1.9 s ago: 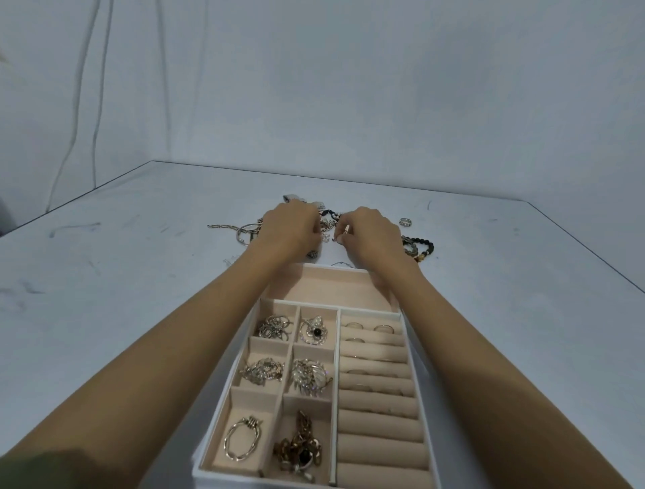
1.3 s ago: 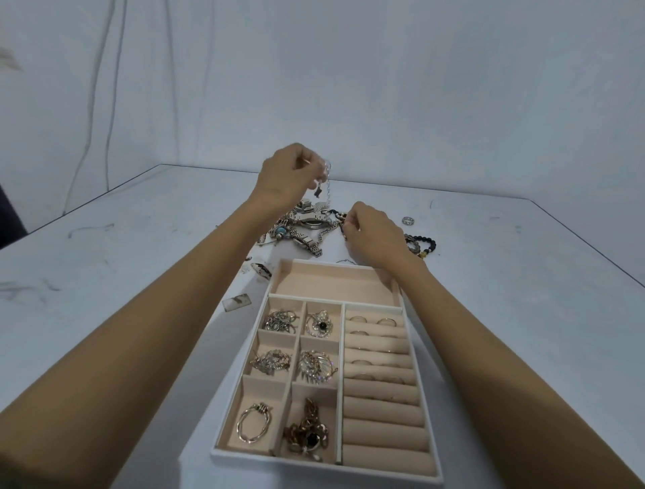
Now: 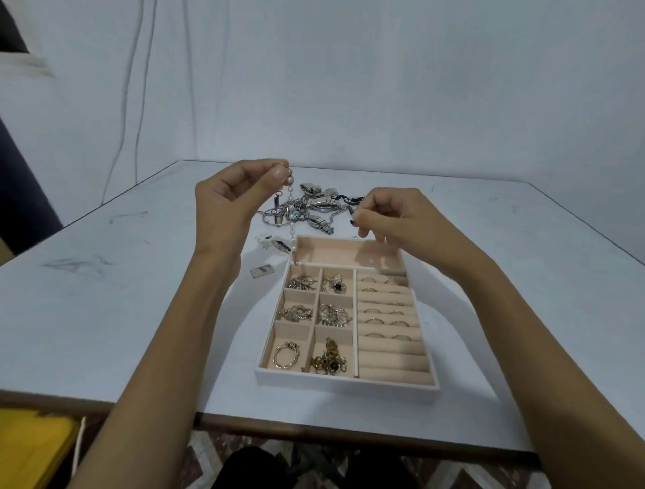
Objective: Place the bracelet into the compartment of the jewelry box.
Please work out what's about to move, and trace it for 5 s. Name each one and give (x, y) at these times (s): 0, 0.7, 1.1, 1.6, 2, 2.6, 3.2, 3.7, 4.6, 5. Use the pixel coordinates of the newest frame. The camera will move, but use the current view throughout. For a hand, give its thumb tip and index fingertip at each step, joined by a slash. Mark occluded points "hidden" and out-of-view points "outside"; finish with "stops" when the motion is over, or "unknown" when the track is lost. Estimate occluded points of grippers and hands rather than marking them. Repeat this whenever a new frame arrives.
pearl bracelet: (289, 192) (291, 190) (294, 193) (292, 193) (300, 198) (301, 303) (292, 339) (295, 347) stops
tiny gold clip: (353, 219) (315, 318) (283, 354) stops
thin ring: hidden hidden hidden hidden hidden hidden hidden hidden (384, 330) (382, 350)
left hand: (284, 173)/(284, 165) (287, 177)/(291, 170) (288, 179)/(292, 173) (287, 176)/(292, 171) (294, 183)/(299, 176) (300, 273)/(306, 264) (289, 325)/(298, 312) (292, 316)/(298, 307) (390, 337)/(388, 317) (398, 352)/(394, 342)
right hand: (354, 215)/(355, 228) (319, 322)/(318, 316) (284, 349)/(280, 345) (320, 283)/(308, 278) (427, 310)/(423, 276) (427, 310)/(424, 278) (427, 311)/(423, 280) (426, 311)/(422, 279) (421, 312)/(407, 282) (420, 312)/(409, 282)

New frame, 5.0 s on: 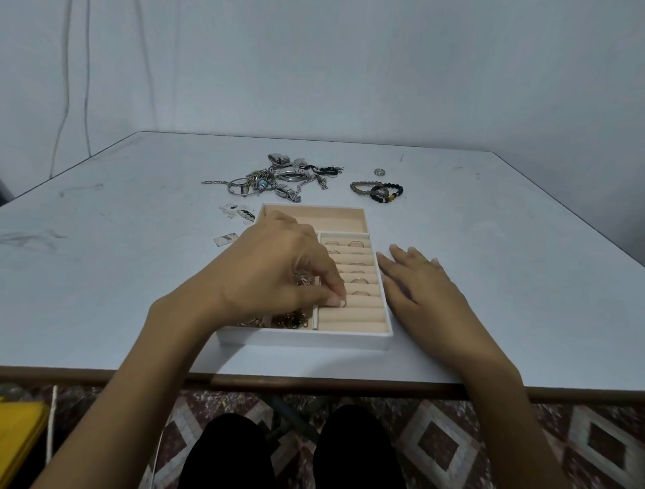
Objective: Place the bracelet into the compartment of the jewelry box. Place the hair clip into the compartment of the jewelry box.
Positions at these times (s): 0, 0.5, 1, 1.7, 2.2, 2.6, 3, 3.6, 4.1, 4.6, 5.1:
silver chain bracelet with black clasp: (319, 178) (319, 178) (319, 178) (319, 178) (316, 169) (336, 135) (368, 139) (370, 156) (368, 153) (372, 168) (378, 187)
pearl bracelet with black charm: hidden hidden hidden hidden hidden hidden hidden hidden (316, 116) (276, 97) (269, 163)
left hand: (354, 302)/(352, 295) (341, 299)/(350, 299) (244, 224)/(246, 211) (242, 226)/(248, 210) (239, 223)/(250, 208) (242, 223)/(251, 214) (292, 165)/(301, 164) (311, 162)/(309, 161) (314, 95)/(318, 101) (279, 71)/(287, 73) (273, 143)/(284, 136)
right hand: (381, 270)/(372, 244) (381, 270)/(372, 243) (381, 269)/(370, 243) (362, 183)/(361, 186) (325, 177)/(332, 178) (339, 130)/(336, 133) (362, 126)/(369, 130) (360, 145)/(359, 143) (356, 142)/(358, 142) (361, 90)/(378, 108) (356, 128)/(387, 148)

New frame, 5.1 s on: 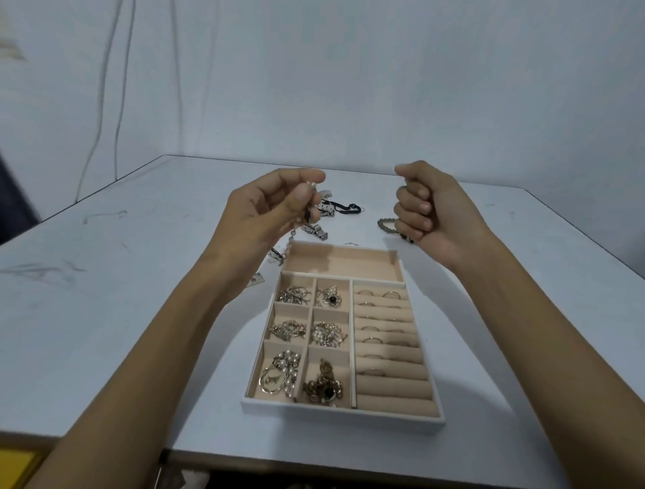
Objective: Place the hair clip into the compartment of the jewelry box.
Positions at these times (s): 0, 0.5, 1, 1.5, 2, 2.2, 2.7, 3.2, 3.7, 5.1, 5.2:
silver chain bracelet with black clasp: (418, 235) (432, 269) (432, 270) (433, 269) (434, 268) (434, 269) (431, 269) (426, 272) (417, 237) (331, 235) (330, 230)
pearl bracelet with black charm: (306, 210) (300, 224) (300, 233) (303, 249) (299, 272) (295, 283) (298, 292) stops
left hand: (312, 189)/(324, 182) (304, 195)/(316, 198) (305, 210)/(318, 209) (308, 223)/(323, 222) (307, 252)/(317, 250) (307, 261)/(313, 261) (305, 282)/(307, 277) (302, 269)/(304, 267) (258, 245)/(266, 238) (259, 272)/(257, 248) (257, 272)/(256, 247)
right hand: (397, 171)/(432, 195) (422, 200)/(456, 225) (417, 201)/(451, 226) (417, 201)/(452, 225) (419, 200)/(453, 226) (418, 201)/(452, 226) (414, 203)/(448, 227) (405, 207)/(441, 231) (423, 245)/(406, 216) (321, 211)/(316, 200) (323, 205)/(319, 194)

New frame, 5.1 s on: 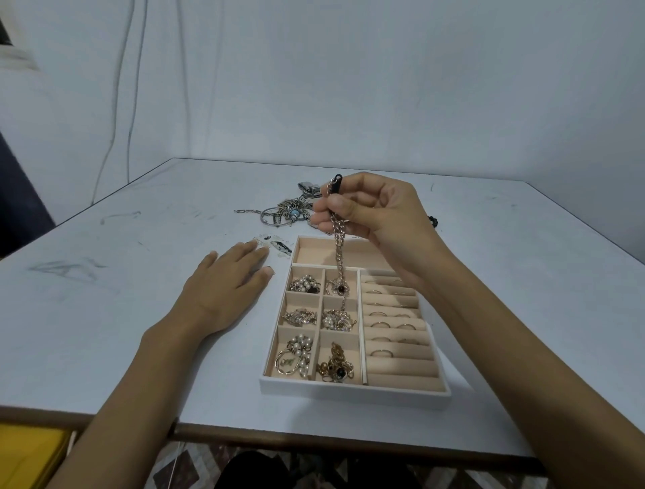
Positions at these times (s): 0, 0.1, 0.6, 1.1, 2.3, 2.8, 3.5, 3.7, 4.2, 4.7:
silver chain bracelet with black clasp: (339, 227) (337, 222) (344, 179) (345, 216) (341, 279) (340, 289) stops
black cord bracelet: (353, 204) (353, 204) (353, 204) (353, 204) (353, 204) (353, 204) (353, 204) (353, 204) (344, 200) (382, 172)
left hand: (270, 265)/(266, 243) (268, 265)/(266, 243) (268, 267)/(267, 243) (270, 266)/(268, 242) (267, 266)/(268, 242) (267, 266)/(268, 242) (268, 248)/(266, 243) (266, 239)/(260, 241) (264, 242)/(255, 245) (309, 181)/(308, 184)
right hand: (330, 203)/(324, 193) (332, 198)/(327, 187) (338, 148)/(335, 137) (338, 192)/(333, 182) (339, 274)/(340, 274) (327, 284)/(328, 276) (383, 224)/(375, 226) (385, 214)/(374, 208) (357, 203)/(357, 211) (377, 181)/(370, 183)

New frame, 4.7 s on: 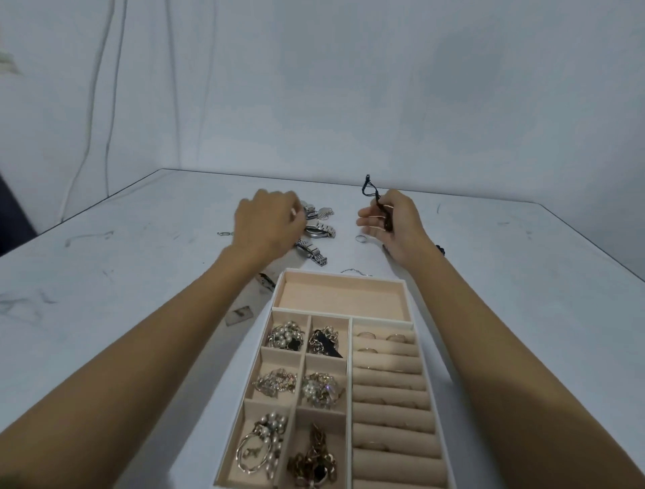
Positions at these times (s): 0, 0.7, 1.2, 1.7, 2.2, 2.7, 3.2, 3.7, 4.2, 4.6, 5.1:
black cord bracelet: (380, 205) (387, 209) (356, 198) (342, 236) (332, 286) (327, 298) (315, 370) (322, 388) (323, 393) (325, 395) (326, 384)
silver fan-shaped hair clip: (324, 212) (327, 199) (277, 201) (285, 268) (279, 376) stops
left hand: (300, 204)/(299, 207) (321, 193)/(328, 195) (283, 205)/(282, 191) (280, 271)/(283, 258) (282, 363)/(287, 349) (284, 344)/(291, 318) (246, 302)/(252, 272) stops
right hand: (376, 205)/(369, 208) (382, 203)/(378, 208) (351, 191)/(345, 192) (339, 220)/(336, 222) (330, 264)/(329, 267) (320, 279)/(318, 278) (319, 350)/(313, 337) (330, 369)/(319, 378) (301, 399)/(302, 377) (301, 396)/(304, 385) (311, 340)/(307, 341)

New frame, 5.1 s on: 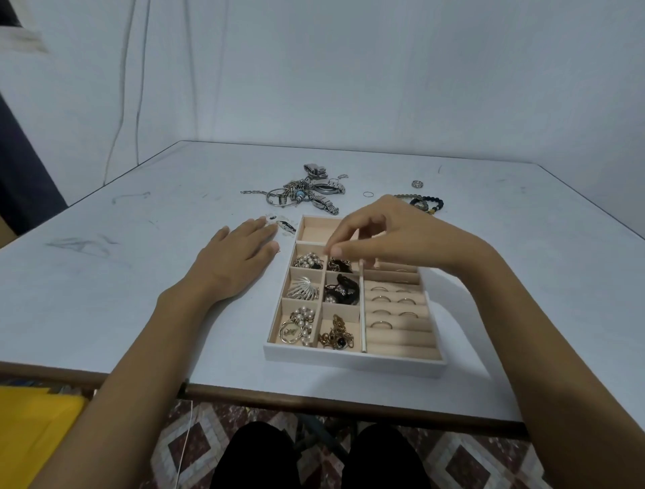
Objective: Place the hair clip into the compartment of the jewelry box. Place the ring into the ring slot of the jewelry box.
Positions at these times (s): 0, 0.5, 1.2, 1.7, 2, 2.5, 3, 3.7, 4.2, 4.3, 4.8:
thin ring: (368, 194) (368, 194) (367, 194) (367, 195) (367, 196) (365, 194) (374, 171) (399, 310) (407, 325) stops
thin ring: hidden hidden hidden hidden hidden (338, 154) (303, 197) (303, 206) stops
left hand: (273, 241)/(275, 221) (280, 239)/(278, 222) (311, 160)/(310, 164) (331, 171)/(330, 167) (328, 172)/(326, 166) (341, 148)/(332, 153) (300, 192)/(297, 195) (302, 200)/(297, 201) stops
right hand: (332, 251)/(329, 255) (388, 194)/(387, 188) (372, 189)/(371, 191) (371, 192)/(371, 193) (373, 193)/(372, 193) (371, 189)/(366, 186) (373, 169)/(374, 164) (399, 307)/(402, 306) (405, 324)/(410, 326) (408, 327)/(410, 328) (455, 298)/(448, 272)

